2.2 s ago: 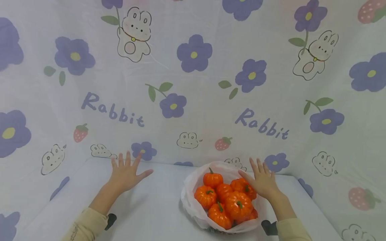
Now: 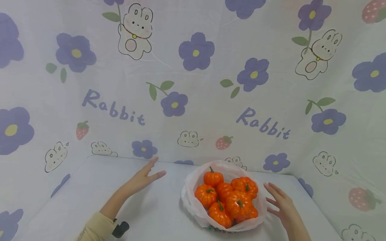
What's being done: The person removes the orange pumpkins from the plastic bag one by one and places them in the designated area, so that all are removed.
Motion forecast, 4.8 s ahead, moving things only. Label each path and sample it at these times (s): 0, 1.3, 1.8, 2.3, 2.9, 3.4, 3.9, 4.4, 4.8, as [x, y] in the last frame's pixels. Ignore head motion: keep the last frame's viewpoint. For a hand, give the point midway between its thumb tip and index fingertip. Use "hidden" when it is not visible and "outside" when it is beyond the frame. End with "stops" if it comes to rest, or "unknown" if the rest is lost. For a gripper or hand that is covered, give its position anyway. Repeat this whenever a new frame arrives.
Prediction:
left hand: [167, 161] [177, 166] [182, 168] [190, 171] [201, 175] [210, 178] [219, 181] [228, 187] [233, 191]
right hand: [264, 177] [262, 189] stops

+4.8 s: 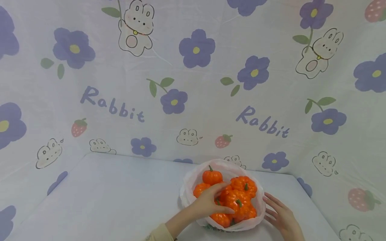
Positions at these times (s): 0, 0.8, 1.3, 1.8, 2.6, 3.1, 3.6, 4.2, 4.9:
small orange pumpkin: [238, 204] [238, 204] [238, 204] [238, 203] [230, 189] [218, 183] [207, 178] [193, 169] [177, 167]
left hand: [232, 189] [236, 193] [236, 194] [236, 192] [228, 179] [217, 173] [206, 169] [194, 162] [181, 160]

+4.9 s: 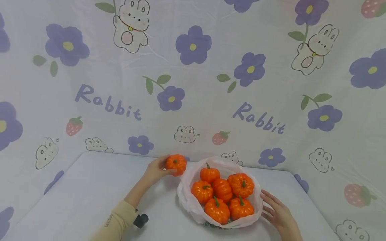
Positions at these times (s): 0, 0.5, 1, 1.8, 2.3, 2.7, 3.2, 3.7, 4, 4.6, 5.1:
small orange pumpkin: [176, 165] [170, 167] [167, 172] stops
left hand: [179, 158] [173, 161] [171, 164] [170, 165] [171, 162] [175, 159] [187, 158] [196, 163] [203, 165] [214, 169] [222, 172]

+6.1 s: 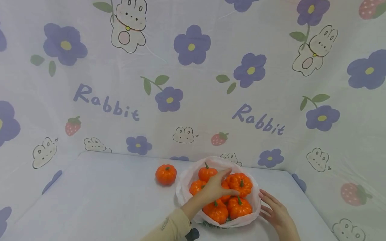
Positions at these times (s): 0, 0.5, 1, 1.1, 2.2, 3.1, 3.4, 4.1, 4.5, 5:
small orange pumpkin: [240, 185] [240, 185] [240, 185] [240, 185] [240, 185] [240, 185] [240, 185] [238, 179] [231, 175] [226, 172]
left hand: [236, 174] [236, 174] [238, 175] [238, 175] [236, 176] [237, 176] [237, 176] [234, 170] [228, 167] [223, 165]

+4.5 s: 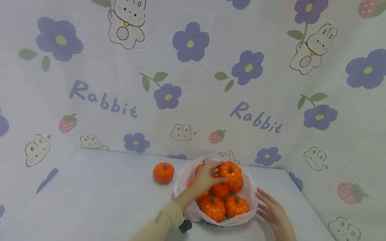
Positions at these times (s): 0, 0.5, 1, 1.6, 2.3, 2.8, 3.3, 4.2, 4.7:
small orange pumpkin: [230, 173] [224, 171] [214, 167] [200, 163] [179, 157] [164, 154] [153, 157] [143, 166] [143, 168]
left hand: [226, 165] [221, 163] [212, 161] [199, 158] [180, 153] [167, 151] [157, 152] [148, 161] [147, 163]

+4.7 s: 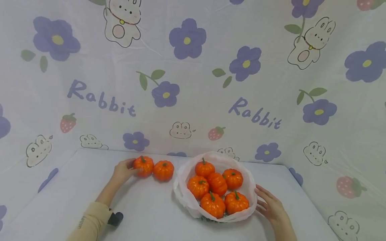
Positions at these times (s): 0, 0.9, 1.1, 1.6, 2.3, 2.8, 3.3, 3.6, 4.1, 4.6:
left hand: [147, 160] [148, 151] [152, 149] [164, 150] [182, 155] [191, 160] [199, 163] [202, 166] [202, 171] [201, 174]

